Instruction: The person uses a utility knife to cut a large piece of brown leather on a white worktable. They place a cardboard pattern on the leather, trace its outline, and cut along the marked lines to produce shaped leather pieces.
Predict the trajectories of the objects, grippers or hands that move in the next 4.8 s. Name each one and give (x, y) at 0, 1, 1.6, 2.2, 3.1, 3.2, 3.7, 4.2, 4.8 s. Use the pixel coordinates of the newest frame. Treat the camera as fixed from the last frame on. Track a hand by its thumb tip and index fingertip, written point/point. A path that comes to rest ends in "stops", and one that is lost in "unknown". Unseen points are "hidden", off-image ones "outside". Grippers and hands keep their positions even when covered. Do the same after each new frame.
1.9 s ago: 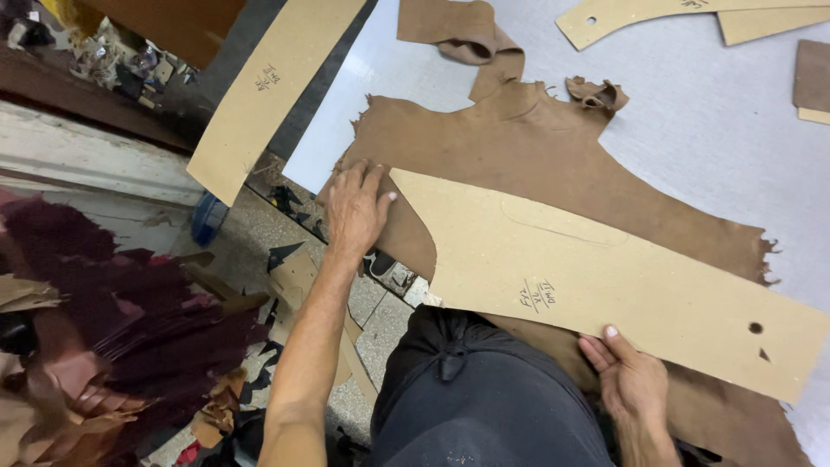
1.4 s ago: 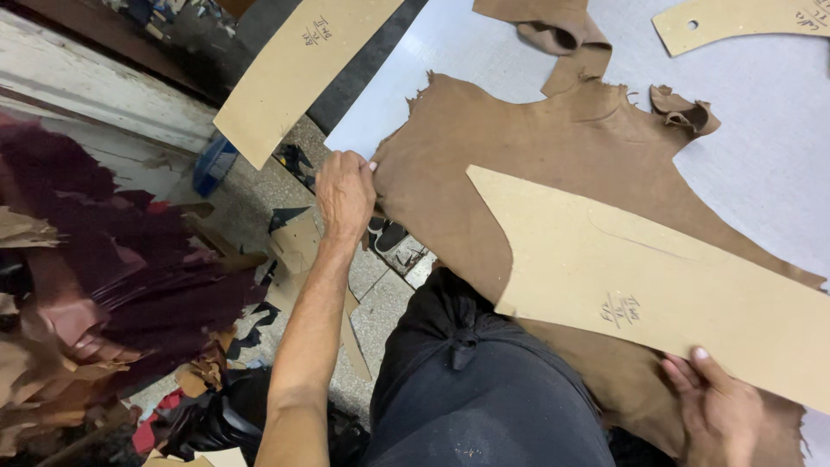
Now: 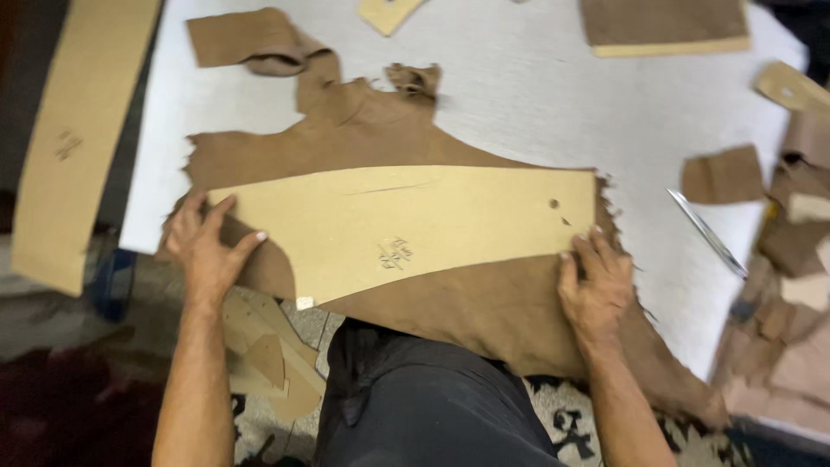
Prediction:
tapered cardboard pattern with pointed tip: (402, 223) (392, 175) (392, 175) (392, 175) (392, 175) (392, 175) (393, 174) (7, 28) (343, 187)
large brown leather hide: (396, 153) (317, 151) (310, 102) (317, 96) (381, 250) (380, 250) (364, 257) (369, 241) (369, 241)
folded brown leather scrap: (263, 45) outside outside stops
left hand: (272, 235)/(235, 195) (241, 187)/(226, 188) (213, 130)/(197, 130) (166, 210)/(154, 199) (180, 170)/(164, 149) (244, 199)/(220, 163) (276, 225)/(263, 204) outside (221, 187)/(232, 158)
right hand: (566, 255)/(578, 240) outside (405, 49)/(413, 51) (626, 291)/(634, 280) (628, 336)/(635, 346) (629, 326)/(638, 339) (561, 322)/(567, 319) (605, 379)/(606, 380) (588, 365)/(596, 363)

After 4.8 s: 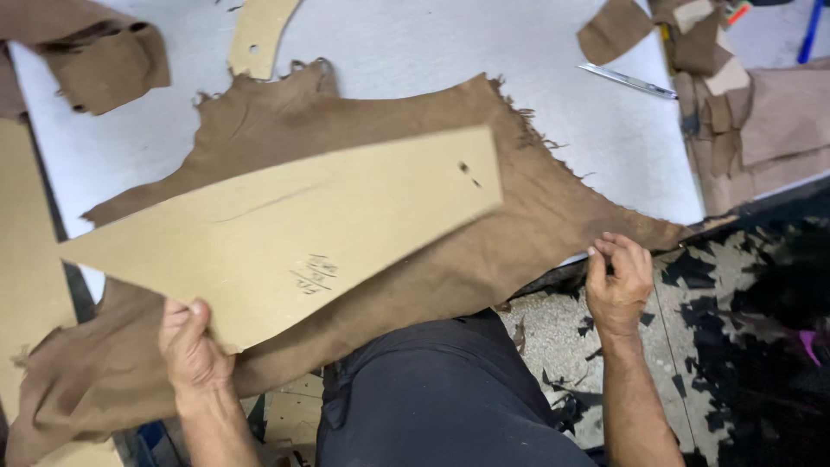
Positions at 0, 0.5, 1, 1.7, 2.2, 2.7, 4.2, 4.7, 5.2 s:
tapered cardboard pattern with pointed tip: (305, 233) (404, 199) (415, 200) (413, 192) (413, 192) (413, 192) (424, 226) (449, 242) (451, 239)
large brown leather hide: (376, 266) (376, 266) (376, 266) (352, 271) (376, 275) (371, 204) (406, 161) (412, 174) (428, 168)
left hand: (199, 299)/(193, 268) (296, 212)/(279, 206) (306, 234)/(284, 242) (150, 284)/(109, 286) (105, 325)/(93, 348) (158, 410)/(147, 412) (340, 150)/(332, 133) (236, 226)/(228, 218) (306, 150)/(289, 143)
right hand: (594, 251)/(599, 246) (550, 276)/(561, 262) (562, 266)/(572, 259) (623, 234)/(639, 230) unknown

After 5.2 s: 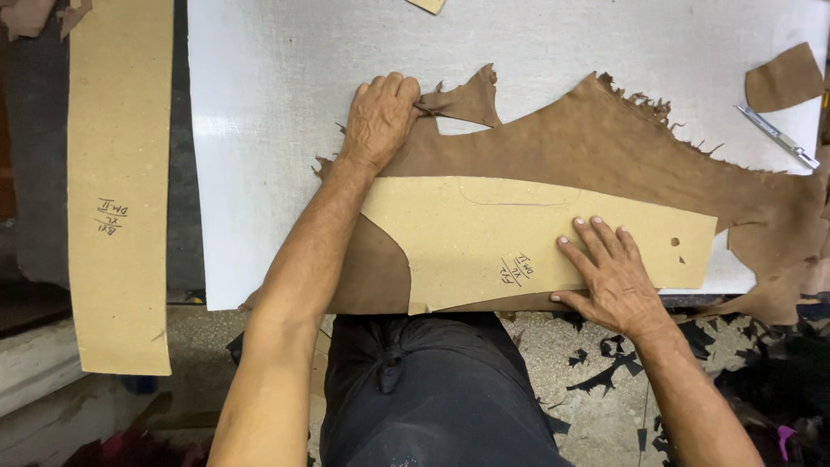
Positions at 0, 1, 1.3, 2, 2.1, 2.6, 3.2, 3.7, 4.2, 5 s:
tapered cardboard pattern with pointed tip: (525, 236) (641, 218) (574, 195) (497, 211) (492, 211) (508, 215) (502, 209) (556, 225) (568, 233) (551, 208)
large brown leather hide: (532, 158) (509, 151) stops
left hand: (434, 99)/(424, 87) (294, 217)/(295, 211) (383, 251)/(380, 229) (357, 248)/(356, 216) (352, 251)/(350, 218) (357, 247)/(343, 214) (365, 247)/(352, 216) (354, 273)/(350, 262) (384, 291)/(386, 283) (373, 223)/(359, 190)
right hand: (551, 295)/(562, 235) (690, 264)/(706, 237) (546, 249)/(543, 245) (530, 301)/(520, 292) (590, 286)/(586, 274) (613, 295)/(617, 276) (655, 288)/(657, 272) (640, 280)/(647, 272) (657, 273)/(664, 266) (632, 270)/(647, 259)

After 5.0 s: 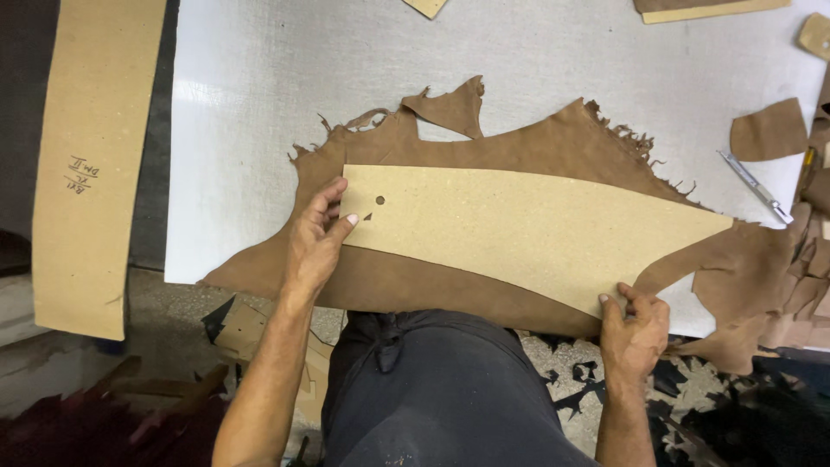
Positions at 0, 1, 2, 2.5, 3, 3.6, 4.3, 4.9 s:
tapered cardboard pattern with pointed tip: (532, 227) (647, 202) (503, 233) (504, 228) (506, 211) (506, 211) (506, 211) (509, 197)
large brown leather hide: (512, 158) (512, 158) (512, 158) (512, 158) (508, 160) (510, 171) (477, 131) (522, 132)
left hand: (352, 219)/(343, 184) (243, 240)/(240, 223) (324, 208)/(322, 195) (310, 212)/(308, 196) (313, 155)/(288, 134) (334, 115)/(312, 124) (280, 155)/(267, 145) (290, 180)/(269, 186)
right hand: (606, 300)/(622, 290) (717, 289)/(734, 261) (544, 306)/(533, 303) (633, 283)/(659, 267) (634, 196)/(656, 172) (642, 112)/(647, 114) (453, 87)/(468, 82) (566, 242)/(579, 219)

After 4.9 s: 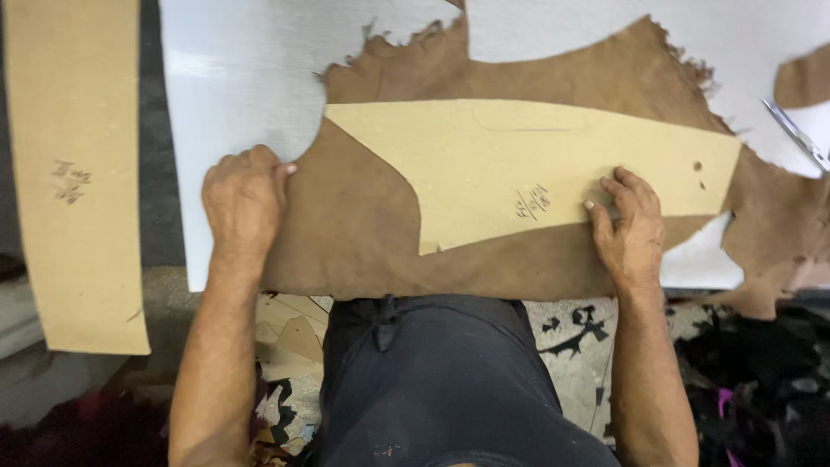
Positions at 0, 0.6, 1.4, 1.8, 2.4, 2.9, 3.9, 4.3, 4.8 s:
tapered cardboard pattern with pointed tip: (532, 166) (539, 157) (511, 143) (547, 156) (532, 194) (541, 167) (498, 170) (532, 169) (534, 168)
large brown leather hide: (538, 91) (526, 82) (520, 90) stops
left hand: (291, 166)/(269, 174) (273, 186)/(263, 176) (301, 250)/(259, 238) (322, 112)/(309, 70) (314, 190)/(304, 173) (311, 134)/(310, 114) (300, 152)/(300, 124) (306, 136)/(300, 120) (354, 152)/(308, 113)
right hand: (587, 207)/(601, 182) (638, 221)/(645, 206) (667, 205)/(677, 192) (652, 194)/(675, 188) (670, 209)/(696, 206) (664, 214)/(689, 209) (719, 217)/(735, 200) (669, 221)/(678, 207) (698, 201)/(703, 189)

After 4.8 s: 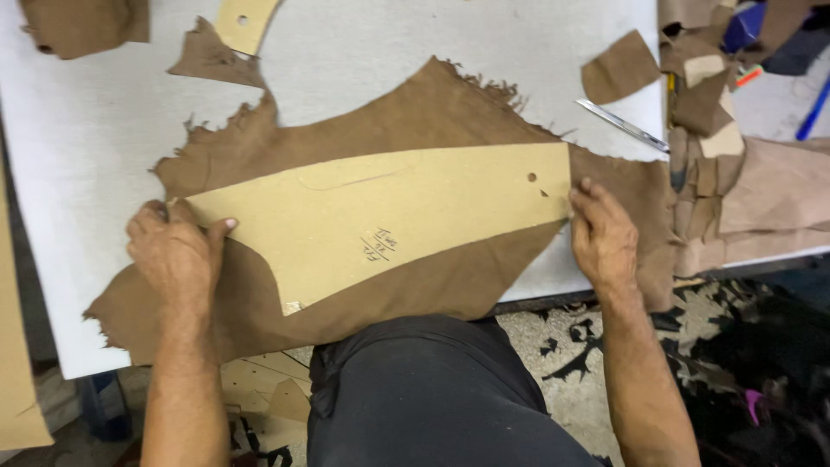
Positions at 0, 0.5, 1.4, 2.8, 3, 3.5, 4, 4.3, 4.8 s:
silver utility knife: (624, 126) (641, 109) (236, 185) (586, 162) (579, 159) (670, 205) (654, 133) (360, 297) (287, 319)
irregular brown leather offcut: hidden hidden hidden (661, 185) (661, 185) (661, 185) (644, 172) hidden hidden
left hand: (237, 225)/(184, 202) (266, 245)/(183, 199) (316, 242)/(226, 203) (498, 225)/(494, 181) (549, 216)/(547, 154) (547, 212)/(548, 152) (439, 232)/(440, 200) (298, 284)/(288, 222) (313, 248)/(335, 199)
right hand: (577, 206)/(577, 194) (635, 124)/(636, 105) (297, 180)/(282, 173) (575, 185)/(577, 171) (569, 176)/(573, 168) (649, 228)/(680, 210) (665, 154)/(669, 132) (410, 291)/(388, 282) (355, 310)/(325, 298)

